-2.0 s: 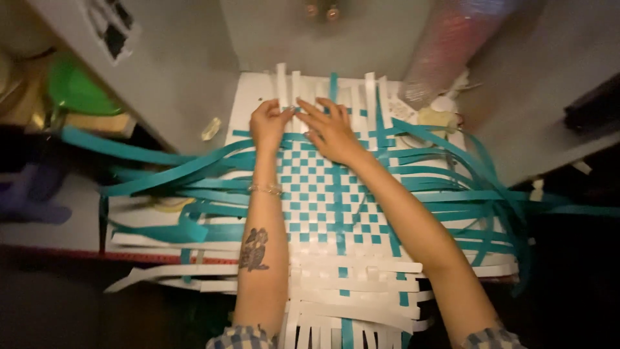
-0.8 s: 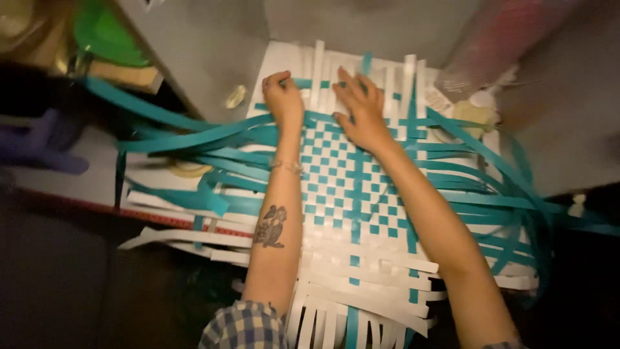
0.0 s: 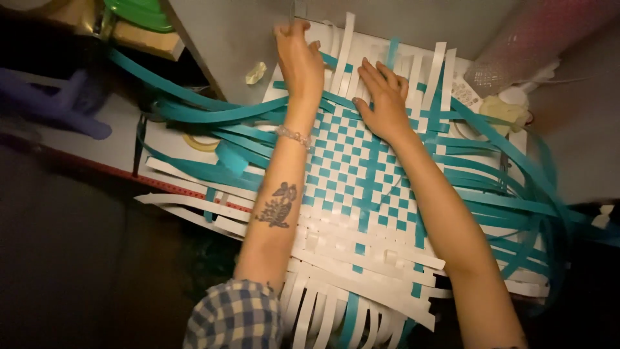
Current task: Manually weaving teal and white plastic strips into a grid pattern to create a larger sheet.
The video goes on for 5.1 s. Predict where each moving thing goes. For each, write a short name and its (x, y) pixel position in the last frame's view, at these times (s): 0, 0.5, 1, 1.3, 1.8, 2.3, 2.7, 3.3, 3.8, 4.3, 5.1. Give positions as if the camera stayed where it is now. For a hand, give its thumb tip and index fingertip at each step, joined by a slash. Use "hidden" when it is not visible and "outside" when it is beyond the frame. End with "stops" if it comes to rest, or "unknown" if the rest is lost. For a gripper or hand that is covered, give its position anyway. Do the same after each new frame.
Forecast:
long teal plastic strip: (327, 60) (295, 62) (242, 65) (258, 74) (278, 94) (274, 91) (265, 86) (263, 86) (261, 92) (272, 92) (357, 48)
right hand: (355, 99)/(359, 67) (355, 97)/(356, 66) (353, 99)/(354, 69) (354, 97)/(354, 73) (395, 79)/(386, 68) (394, 87)/(389, 84) (398, 90)/(391, 89) (415, 92)/(400, 83) (398, 100)/(389, 90) (395, 100)/(392, 93) unknown

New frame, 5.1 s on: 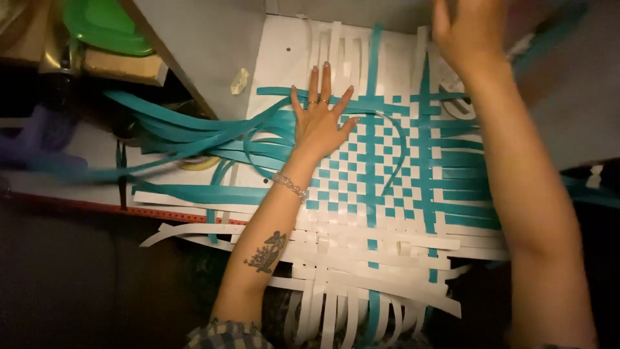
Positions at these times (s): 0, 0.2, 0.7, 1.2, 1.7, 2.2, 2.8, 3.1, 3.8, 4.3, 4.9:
long teal plastic strip: (344, 46) (372, 29) (378, 95) (411, 102) (466, 83) (443, 79) (448, 67) (463, 43) (447, 74) (448, 87) (433, 80)
left hand: (359, 118)/(353, 87) (358, 117)/(351, 83) (325, 72)/(352, 62) (455, 102)/(466, 101) (444, 105)/(446, 94) (433, 116)/(436, 93) (433, 115)/(438, 92) (432, 109)/(433, 81) (414, 99)/(431, 80) (406, 91)/(421, 73) (399, 99)/(406, 83)

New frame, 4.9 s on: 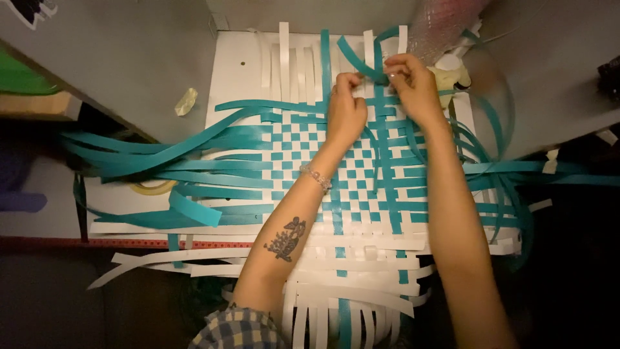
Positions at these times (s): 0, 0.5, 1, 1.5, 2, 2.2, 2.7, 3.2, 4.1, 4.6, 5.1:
long teal plastic strip: (384, 79) (377, 81) (378, 84) (379, 83) (381, 82) (382, 79) (379, 82) (387, 78) (372, 79) (371, 72) (365, 78)
left hand: (355, 100)/(359, 84) (364, 87)/(356, 75) (349, 96)/(369, 77) (357, 100)/(355, 85) (360, 101)/(368, 81) (361, 99)/(369, 84) (370, 93)/(369, 86) (367, 95)/(371, 84) (358, 81)/(361, 84) (344, 89)/(356, 94) (334, 81)/(342, 65)
right hand: (395, 76)/(387, 63) (387, 82)/(377, 77) (378, 82)/(375, 79) (391, 75)/(388, 68) (388, 80)/(390, 65) (391, 83)/(385, 69) (386, 83)/(380, 71) (388, 77)/(380, 71) (373, 83)/(373, 75) (377, 76)/(386, 83) (371, 81)/(374, 66)

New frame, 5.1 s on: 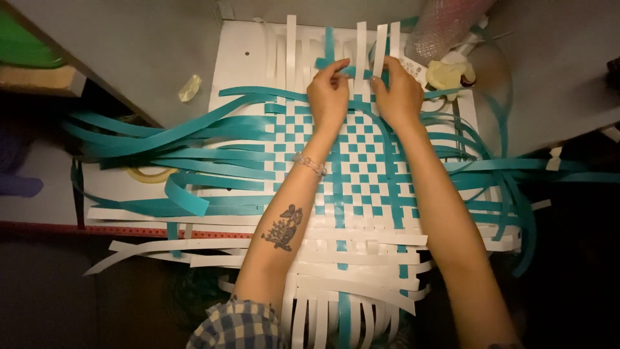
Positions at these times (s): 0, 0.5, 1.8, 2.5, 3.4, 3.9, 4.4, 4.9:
long teal plastic strip: (370, 74) (354, 72) (407, 96) (402, 91) (402, 69) (438, 74) (448, 91) (451, 87)
left hand: (340, 76)/(348, 60) (335, 78)/(346, 68) (321, 83)/(324, 75) (322, 80)/(315, 59) (324, 81)/(321, 80) (324, 81)/(313, 59) (326, 84)/(310, 63) (331, 86)/(327, 79)
right hand: (376, 77)/(380, 62) (361, 81)/(349, 59) (363, 75)/(353, 66) (355, 82)/(343, 83) (353, 86)/(346, 73) (352, 84)/(347, 62) (336, 92)/(338, 61) (333, 94)/(333, 74)

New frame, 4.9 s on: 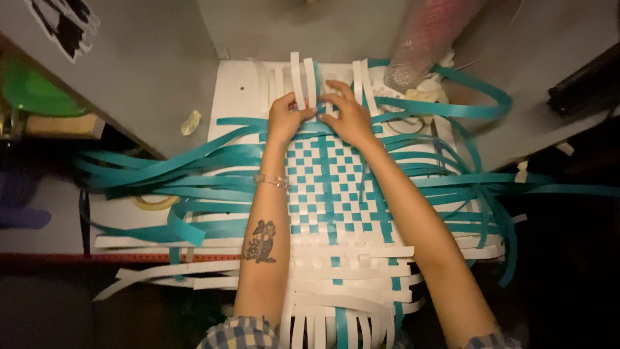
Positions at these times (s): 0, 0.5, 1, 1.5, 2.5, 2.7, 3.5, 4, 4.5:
long teal plastic strip: (426, 108) (413, 106) (413, 100) (406, 95) (410, 101) (419, 105) (427, 99) (425, 91) (413, 108)
left hand: (318, 111)/(313, 104) (313, 104)/(310, 101) (311, 98)/(291, 111) (290, 96)/(293, 104) (300, 95)/(291, 105) (303, 99)/(298, 101) (302, 104)/(305, 101) (314, 100)/(308, 93) (295, 99)/(293, 94)
right hand: (321, 117)/(319, 100) (321, 113)/(327, 88) (319, 111)/(325, 107) (325, 109)/(333, 108) (328, 107)/(331, 107) (328, 111)/(331, 107) (326, 107)/(328, 105) (323, 110)/(323, 98) (336, 94)/(328, 90)

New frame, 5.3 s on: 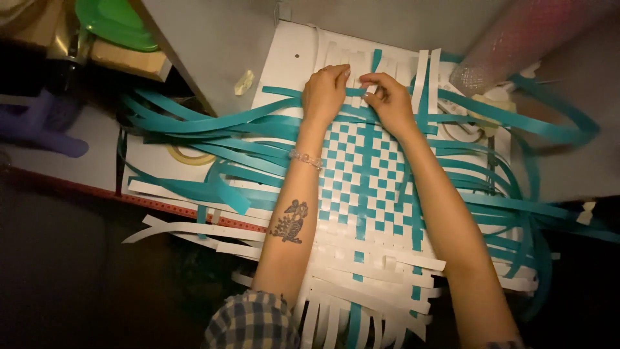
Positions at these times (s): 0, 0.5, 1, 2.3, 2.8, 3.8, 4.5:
long teal plastic strip: (480, 108) (481, 111) (483, 110) (489, 93) (485, 95) (422, 97) (466, 125)
left hand: (345, 69)/(348, 67) (351, 74)/(345, 86) (339, 57)/(347, 70) (340, 88)/(341, 75) (318, 68)/(325, 67) (342, 73)/(342, 71) (344, 76)/(345, 80)
right hand: (364, 94)/(359, 78) (359, 98)/(357, 80) (363, 89)/(358, 86) (350, 93)/(351, 82) (347, 93)/(347, 81) (361, 90)/(375, 71) (356, 110)/(349, 79)

